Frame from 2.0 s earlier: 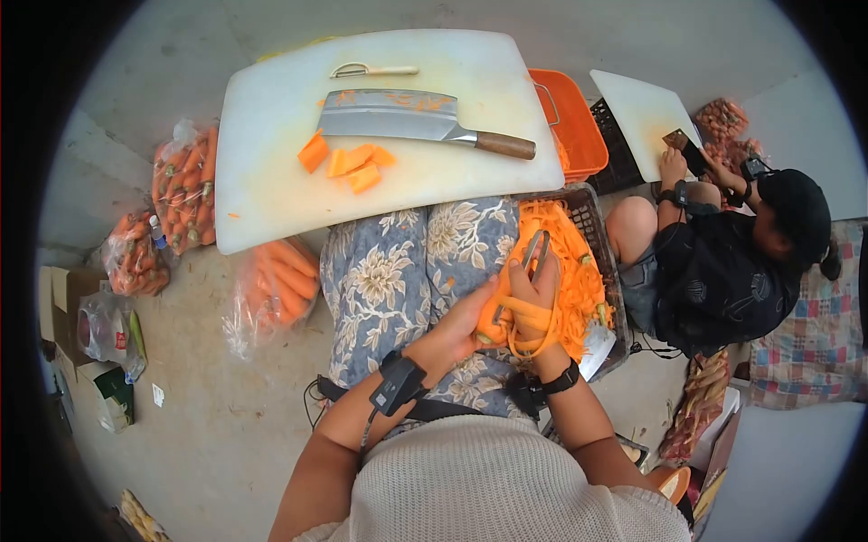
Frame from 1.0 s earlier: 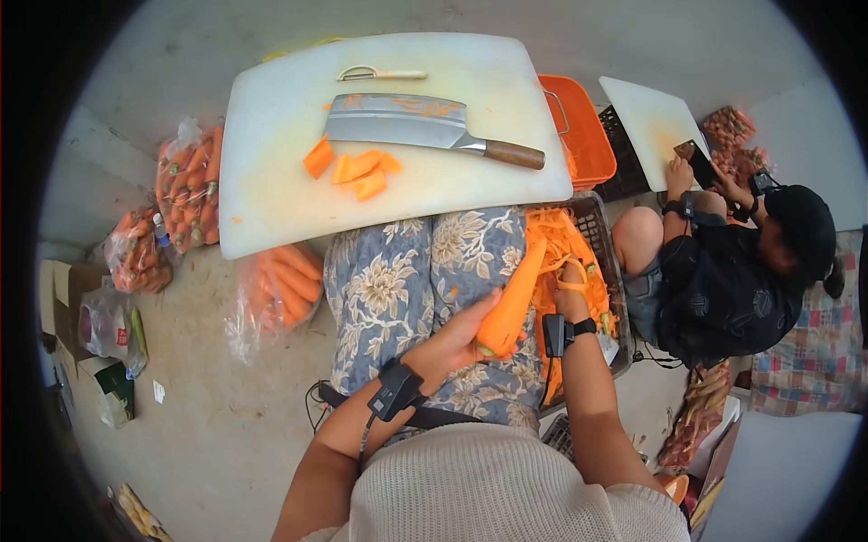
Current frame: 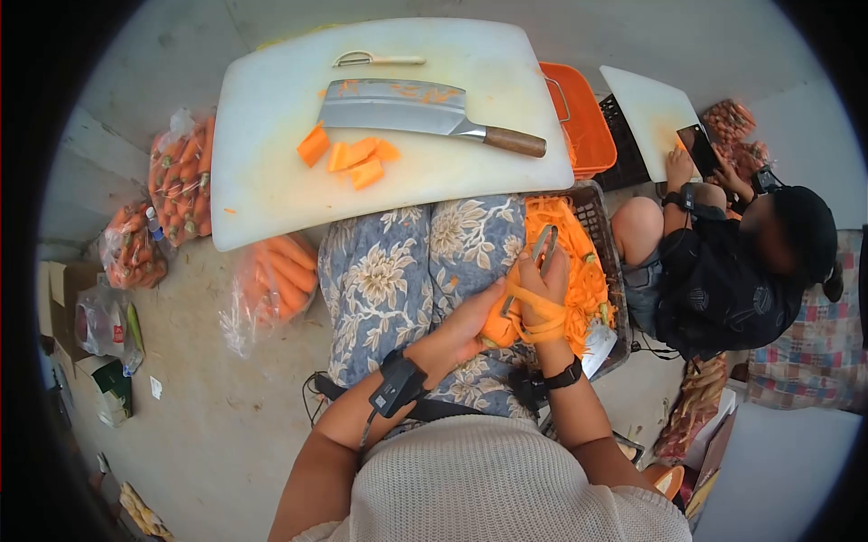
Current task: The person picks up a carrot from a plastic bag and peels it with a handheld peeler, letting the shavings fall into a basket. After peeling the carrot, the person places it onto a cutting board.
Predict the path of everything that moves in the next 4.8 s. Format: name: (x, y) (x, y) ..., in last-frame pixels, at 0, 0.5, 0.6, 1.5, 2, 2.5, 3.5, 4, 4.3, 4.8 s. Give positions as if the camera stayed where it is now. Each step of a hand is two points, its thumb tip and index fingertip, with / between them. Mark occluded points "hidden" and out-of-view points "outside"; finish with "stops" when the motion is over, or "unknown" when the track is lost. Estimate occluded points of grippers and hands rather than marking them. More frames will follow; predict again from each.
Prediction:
large orange carrot: (507, 309) (511, 303) (513, 302) (520, 295) (516, 296) (514, 305) (522, 302) (523, 288) (520, 285) (517, 303)
metal handheld peeler: (542, 249) (566, 231) (569, 230) (567, 285) (547, 255) (554, 229) (582, 270) (555, 278) (553, 263) (557, 239)
left hand: (499, 277)/(519, 290) (499, 280)/(520, 303) (500, 280)/(521, 303) (507, 291)/(527, 294) (505, 287)/(520, 295) (505, 283)/(523, 299) (506, 299)/(527, 305) stops
right hand: (519, 261)/(535, 247) (554, 221)/(555, 232) (558, 219)/(556, 231) (552, 293)/(560, 271) (529, 264)/(538, 252) (544, 225)/(545, 238) (573, 264)/(568, 265) (530, 288)/(550, 264) (531, 276)/(544, 261) (542, 242)/(549, 247)

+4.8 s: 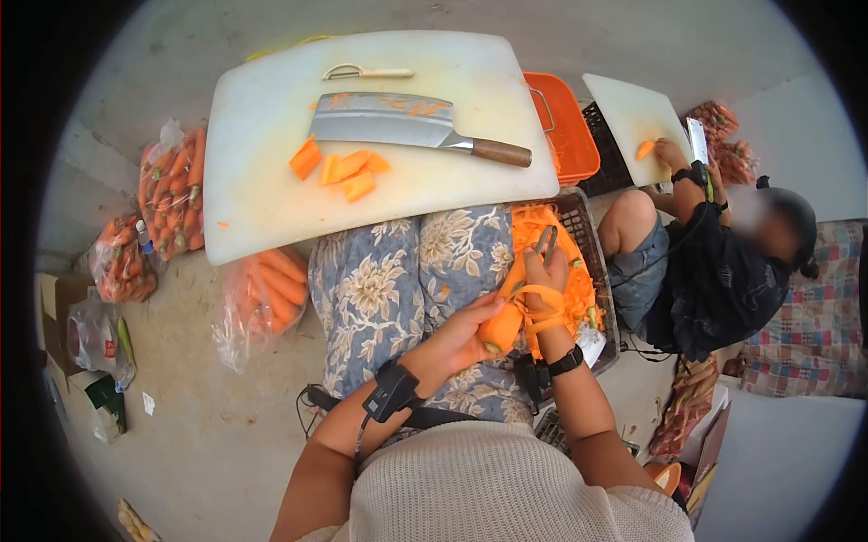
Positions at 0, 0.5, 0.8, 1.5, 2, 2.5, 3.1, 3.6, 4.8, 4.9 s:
metal handheld peeler: (544, 245) (561, 245) (569, 267) (534, 286) (536, 273) (560, 251) (576, 277) (540, 288) (556, 266) (568, 272)
left hand: (499, 301)/(507, 295) (502, 308)/(509, 299) (501, 316)/(510, 307) (500, 310)/(511, 297) (500, 304)/(506, 293) (507, 312)/(509, 300) (503, 314)/(509, 313) (496, 305)/(515, 306) (497, 303)/(513, 320) (490, 299)/(511, 317)
right hand: (530, 249)/(537, 254) (552, 233)/(552, 242) (577, 253)/(573, 260) (509, 298)/(535, 273) (517, 280)/(538, 260) (545, 247)/(549, 257) (571, 275)/(570, 275) (516, 300)/(533, 280) (564, 250)/(553, 258) (574, 258)/(563, 264)

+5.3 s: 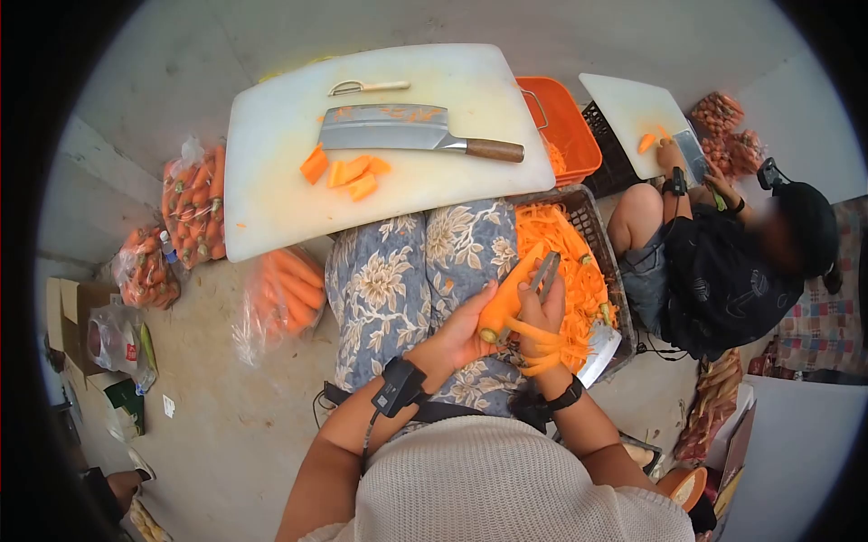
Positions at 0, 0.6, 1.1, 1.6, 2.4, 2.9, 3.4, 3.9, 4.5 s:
metal handheld peeler: (545, 275) (531, 251) (547, 239) (571, 266) (534, 279) (526, 260) (542, 233) (543, 261) (543, 279)
left hand: (491, 281)/(518, 297) (495, 286)/(512, 300) (502, 287)/(517, 302) (499, 296)/(510, 310) (502, 291)/(522, 297) (500, 288)/(518, 295) (499, 288)/(515, 306) stops
right hand: (524, 284)/(539, 266) (514, 262)/(530, 249) (539, 236)/(537, 251) (576, 252)/(567, 260) (516, 289)/(533, 269) (511, 270)/(522, 264) (532, 232)/(535, 246) (547, 239)/(541, 248) (519, 289)/(536, 268)

